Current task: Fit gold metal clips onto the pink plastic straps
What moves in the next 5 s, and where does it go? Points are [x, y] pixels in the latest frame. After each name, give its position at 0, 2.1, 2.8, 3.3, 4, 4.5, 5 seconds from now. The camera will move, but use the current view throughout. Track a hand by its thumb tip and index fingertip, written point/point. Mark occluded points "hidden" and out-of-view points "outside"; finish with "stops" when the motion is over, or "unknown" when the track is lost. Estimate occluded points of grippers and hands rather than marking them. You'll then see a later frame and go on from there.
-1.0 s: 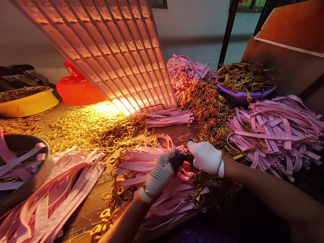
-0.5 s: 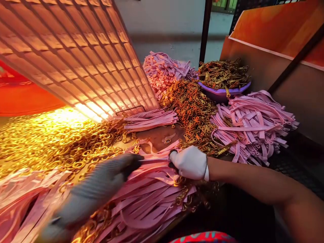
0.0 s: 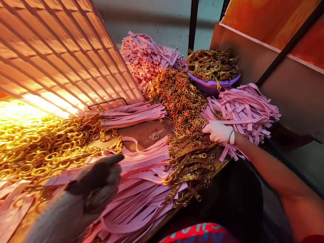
gold metal clip: [204, 130] [166, 143] [180, 137] [165, 149] [169, 157] [180, 147] hidden
pink plastic strap: hidden hidden [133, 117] [158, 147] [157, 158] [132, 160] [137, 157]
handful of gold metal rings: hidden [151, 158] hidden hidden hidden hidden [132, 149]
right hand: [204, 137]/[204, 138] [168, 152]/[169, 152] [184, 147]/[173, 138] [172, 161]/[166, 155] [178, 166]/[172, 162] [190, 156]/[185, 155] [196, 162]/[193, 163]

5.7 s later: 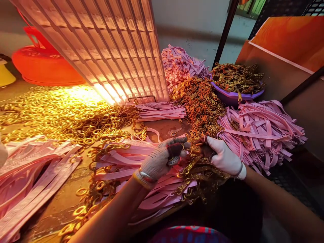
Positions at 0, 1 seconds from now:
gold metal clip: [198, 142] [190, 140]
right hand: [205, 153]/[195, 147] [184, 160]/[177, 142]

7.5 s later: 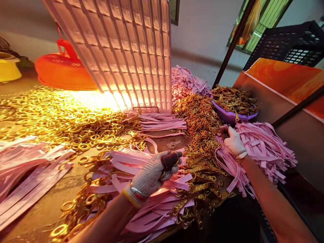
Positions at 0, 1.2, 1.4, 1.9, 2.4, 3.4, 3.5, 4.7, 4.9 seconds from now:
handful of gold metal rings: [166, 173] hidden hidden hidden hidden hidden hidden hidden [149, 171]
gold metal clip: hidden [186, 155] [180, 155] [195, 142] [196, 144] [186, 152] [184, 151] hidden hidden
pink plastic strap: hidden [162, 135] [162, 135] [162, 135] [165, 130] [171, 149] [171, 147] [164, 158] hidden
left hand: [179, 155]/[181, 155] [180, 162]/[174, 173] [182, 160]/[176, 170] [186, 127]/[180, 133] [191, 132]/[186, 135] [183, 164]/[180, 169] [182, 161]/[178, 168] [157, 145]/[161, 146] [157, 147]/[164, 154]

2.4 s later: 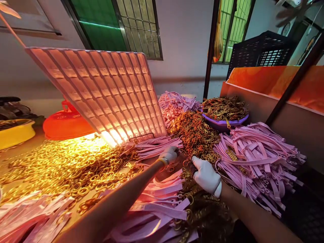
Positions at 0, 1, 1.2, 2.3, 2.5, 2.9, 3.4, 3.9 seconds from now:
handful of gold metal rings: hidden hidden hidden hidden [142, 206] [154, 208] hidden hidden
gold metal clip: [191, 162] [181, 174] [179, 174] hidden hidden hidden hidden hidden
pink plastic strap: [158, 155] [163, 175] [162, 174] [156, 187] hidden hidden hidden hidden
gold metal clip: hidden hidden hidden hidden hidden [214, 147] [181, 174] [180, 177]
left hand: [186, 151]/[182, 155] [177, 189]/[176, 195] [175, 186]/[174, 195] [146, 175]/[153, 175] [149, 176]/[158, 182] [167, 189]/[168, 178] [177, 181]/[177, 179] [177, 181]/[173, 194]
right hand: [193, 170]/[187, 164] [183, 188]/[180, 181] [180, 187]/[179, 179] [214, 154]/[214, 153] [229, 153]/[228, 151] [210, 151]/[207, 148] [173, 185]/[171, 176] [182, 189]/[180, 184]

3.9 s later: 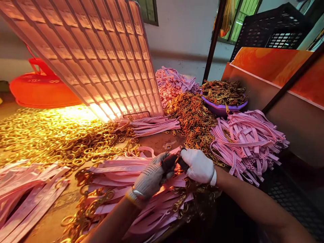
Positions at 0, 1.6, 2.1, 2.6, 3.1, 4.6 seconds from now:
gold metal clip: [179, 152] [182, 147] [179, 155] [181, 156] [193, 152] hidden
pink plastic strap: hidden [173, 150] [170, 161] [171, 158] [159, 155] [159, 161]
left hand: [177, 154]/[173, 165] [181, 151]/[175, 153] [182, 169]/[179, 169] [180, 166]/[179, 174] [142, 162]/[141, 160] [149, 148]/[156, 145]
right hand: [181, 162]/[178, 159] [185, 156]/[181, 152] [181, 165]/[178, 162] [185, 170]/[182, 163] [193, 158]/[194, 154] [220, 133]/[219, 135]

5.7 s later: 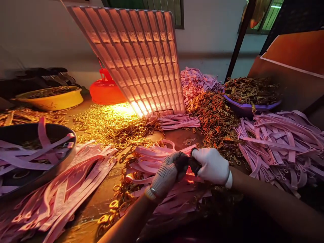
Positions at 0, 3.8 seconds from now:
left hand: [189, 156]/[185, 166] [184, 153]/[186, 149]
right hand: [192, 165]/[194, 162] [229, 140]/[224, 139]

